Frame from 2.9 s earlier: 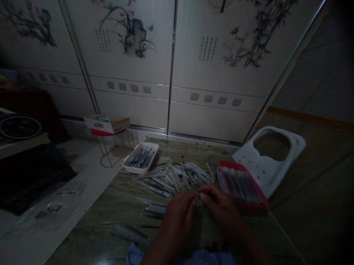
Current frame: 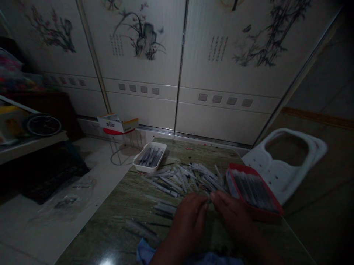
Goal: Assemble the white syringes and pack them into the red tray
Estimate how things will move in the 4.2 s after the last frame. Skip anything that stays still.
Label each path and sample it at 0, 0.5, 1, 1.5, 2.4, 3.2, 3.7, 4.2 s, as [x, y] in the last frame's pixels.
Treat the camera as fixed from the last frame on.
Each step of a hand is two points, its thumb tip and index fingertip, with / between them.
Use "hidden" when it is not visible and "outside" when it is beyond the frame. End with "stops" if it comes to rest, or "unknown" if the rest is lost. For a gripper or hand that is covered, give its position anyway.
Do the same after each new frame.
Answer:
white syringe-like tube with dark tip: [209, 198] [207, 198] [206, 198] [177, 197] [156, 184] [149, 191] stops
pile of loose white tubes and dark parts: [187, 180] [187, 180] [187, 180] [187, 180] [187, 180] [191, 177] [192, 185] [192, 188]
left hand: [207, 209]/[212, 203] [206, 205]/[212, 203] [205, 205]/[210, 198] [171, 182]/[170, 180] [147, 186]/[146, 185] [140, 188]/[139, 188] stops

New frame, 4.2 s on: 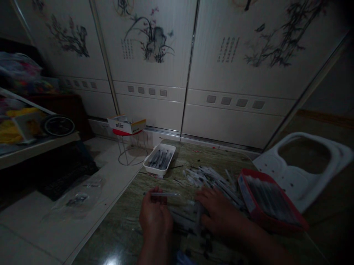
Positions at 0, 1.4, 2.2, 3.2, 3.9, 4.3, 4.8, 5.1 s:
pile of loose white tubes and dark parts: [206, 194] [203, 201] [203, 204] [203, 204] [201, 209] [200, 211] [199, 210] [199, 208]
right hand: [206, 216]/[193, 199] [178, 174]/[179, 175] [175, 168]/[175, 164] unknown

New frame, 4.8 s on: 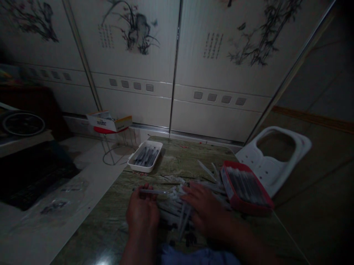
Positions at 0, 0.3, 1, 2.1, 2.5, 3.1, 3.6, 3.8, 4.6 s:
white syringe-like tube with dark tip: [153, 191] [153, 191] [153, 191] [155, 192] [158, 192] [175, 191] [196, 193] [197, 193] [204, 194]
pile of loose white tubes and dark parts: [184, 204] [184, 202] [191, 205] [190, 205] [198, 203] stops
left hand: [142, 189]/[143, 189] [142, 188]/[143, 188] [142, 188]/[144, 188] [144, 188]/[145, 188] [147, 187]/[147, 186] [163, 185]/[164, 185] [179, 188]/[178, 187] [181, 187]/[180, 186] [192, 187]/[186, 187]
right hand: [200, 217]/[182, 199] [189, 225]/[181, 215] [211, 201]/[207, 194] [213, 215]/[205, 212] [217, 223]/[215, 224] [214, 216]/[212, 218] [226, 201]/[220, 199] [224, 199]/[221, 198] [223, 198]/[217, 197]

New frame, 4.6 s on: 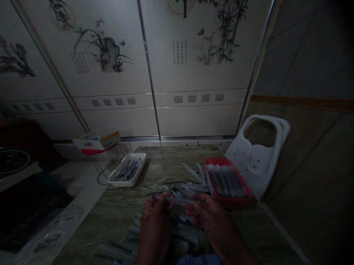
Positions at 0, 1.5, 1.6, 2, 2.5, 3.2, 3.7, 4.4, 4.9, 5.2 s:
white syringe-like tube with dark tip: [177, 200] [180, 200] [180, 200] [184, 182] [211, 175] [230, 181] hidden hidden hidden hidden
left hand: [163, 195]/[161, 196] [168, 198]/[160, 193] [169, 198]/[161, 193] [172, 200]/[171, 199] [187, 206]/[186, 204] [177, 202]/[179, 203] [172, 202]/[175, 203] [164, 199]/[166, 201] [155, 196]/[156, 198] [155, 197]/[156, 198]

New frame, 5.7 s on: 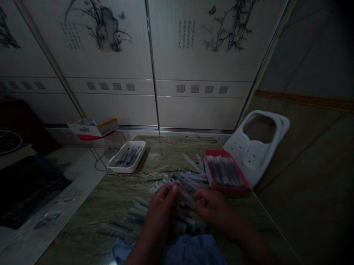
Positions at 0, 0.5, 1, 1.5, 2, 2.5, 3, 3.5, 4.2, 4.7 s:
white syringe-like tube: [186, 195] [178, 194] [177, 194] [174, 191] [173, 190] [173, 190] [173, 191] [172, 195] [182, 201] [158, 186]
left hand: [175, 186]/[178, 188] [165, 183]/[168, 186] [164, 183]/[167, 186] [161, 182]/[164, 185] [162, 182]/[164, 185] [160, 182]/[163, 184] [160, 182]/[163, 185] [163, 182]/[166, 185] [173, 186]/[175, 187] [148, 184]/[150, 182]
right hand: [196, 205]/[195, 205] [205, 215]/[204, 213] [203, 209]/[202, 211] [208, 211]/[205, 210] [206, 213]/[206, 215] [207, 215]/[206, 217] [207, 219]/[205, 220] [206, 208]/[205, 211] [197, 200]/[196, 204] [206, 200]/[208, 207]

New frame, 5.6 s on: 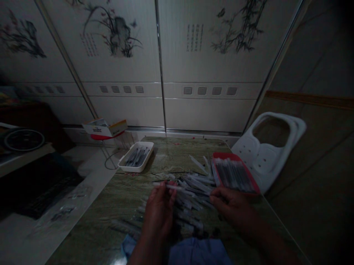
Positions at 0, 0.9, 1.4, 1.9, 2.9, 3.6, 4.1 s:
white syringe-like tube: [170, 187] [190, 192] [182, 186] [183, 186] [193, 193] stops
left hand: [166, 184]/[166, 184] [182, 189]/[182, 189] [174, 186]/[175, 185] [175, 186]/[175, 185] [184, 188]/[182, 189] stops
right hand: [212, 198]/[213, 206] [204, 196]/[205, 198] [225, 225]/[222, 226] [223, 228]/[218, 228] [207, 201]/[207, 203] [205, 200]/[205, 200] [206, 194]/[205, 208]

